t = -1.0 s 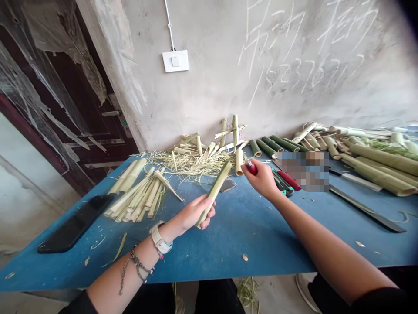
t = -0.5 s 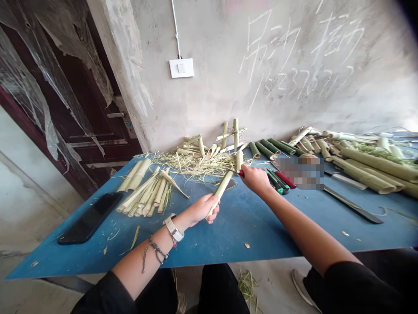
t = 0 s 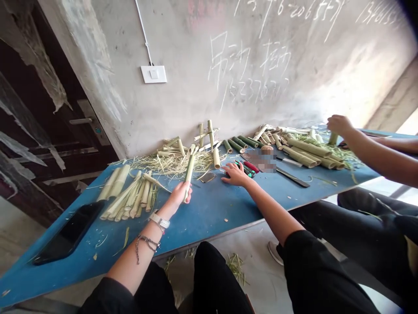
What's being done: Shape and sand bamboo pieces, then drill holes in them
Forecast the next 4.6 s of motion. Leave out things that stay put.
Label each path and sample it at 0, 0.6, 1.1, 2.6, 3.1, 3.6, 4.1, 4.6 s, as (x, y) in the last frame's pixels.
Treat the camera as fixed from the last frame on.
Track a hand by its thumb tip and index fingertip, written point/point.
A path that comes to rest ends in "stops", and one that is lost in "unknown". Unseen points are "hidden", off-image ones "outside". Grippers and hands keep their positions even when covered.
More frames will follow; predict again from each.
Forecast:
split bamboo piece: (189, 173) (189, 179) (190, 179) (229, 177) (259, 175) (285, 161) (285, 167) (199, 181)
red-handled knife: (227, 174) (235, 176) stops
teal corded electric drill: hidden outside outside (279, 170) (282, 186) (294, 178) (278, 175) (270, 176)
left hand: (190, 180)/(189, 185) (192, 182)/(191, 187) (192, 183)/(191, 187) (216, 152)/(242, 172) (302, 221)/(283, 187) (316, 182)/(301, 167) (301, 198)/(299, 181) (196, 189)/(198, 189)
right hand: (222, 177)/(221, 167) outside/(410, 230) outside (254, 179)/(262, 166) unknown

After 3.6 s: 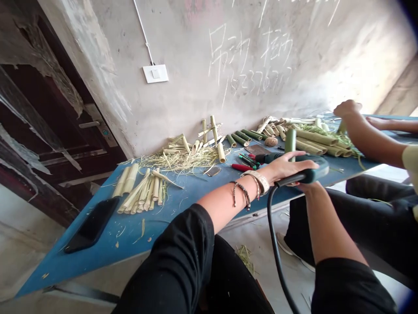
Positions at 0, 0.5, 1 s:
split bamboo piece: (290, 150) (290, 156) (206, 175)
teal corded electric drill: (299, 167) (284, 164) (275, 167)
left hand: (320, 167)/(306, 155) (307, 184)/(304, 169) (203, 182)/(205, 182)
right hand: (289, 159)/(283, 161) (301, 168)/(289, 167) (280, 172)/(282, 180)

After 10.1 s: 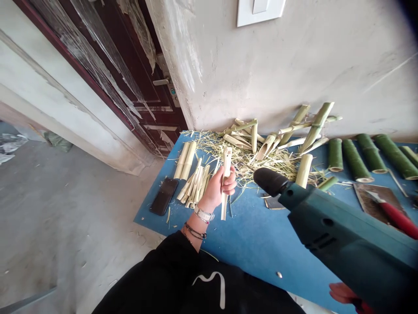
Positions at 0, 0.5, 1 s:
split bamboo piece: (226, 181) (227, 179) (238, 200)
left hand: (224, 164)/(235, 172) (231, 166)/(232, 171) (241, 179)/(243, 183)

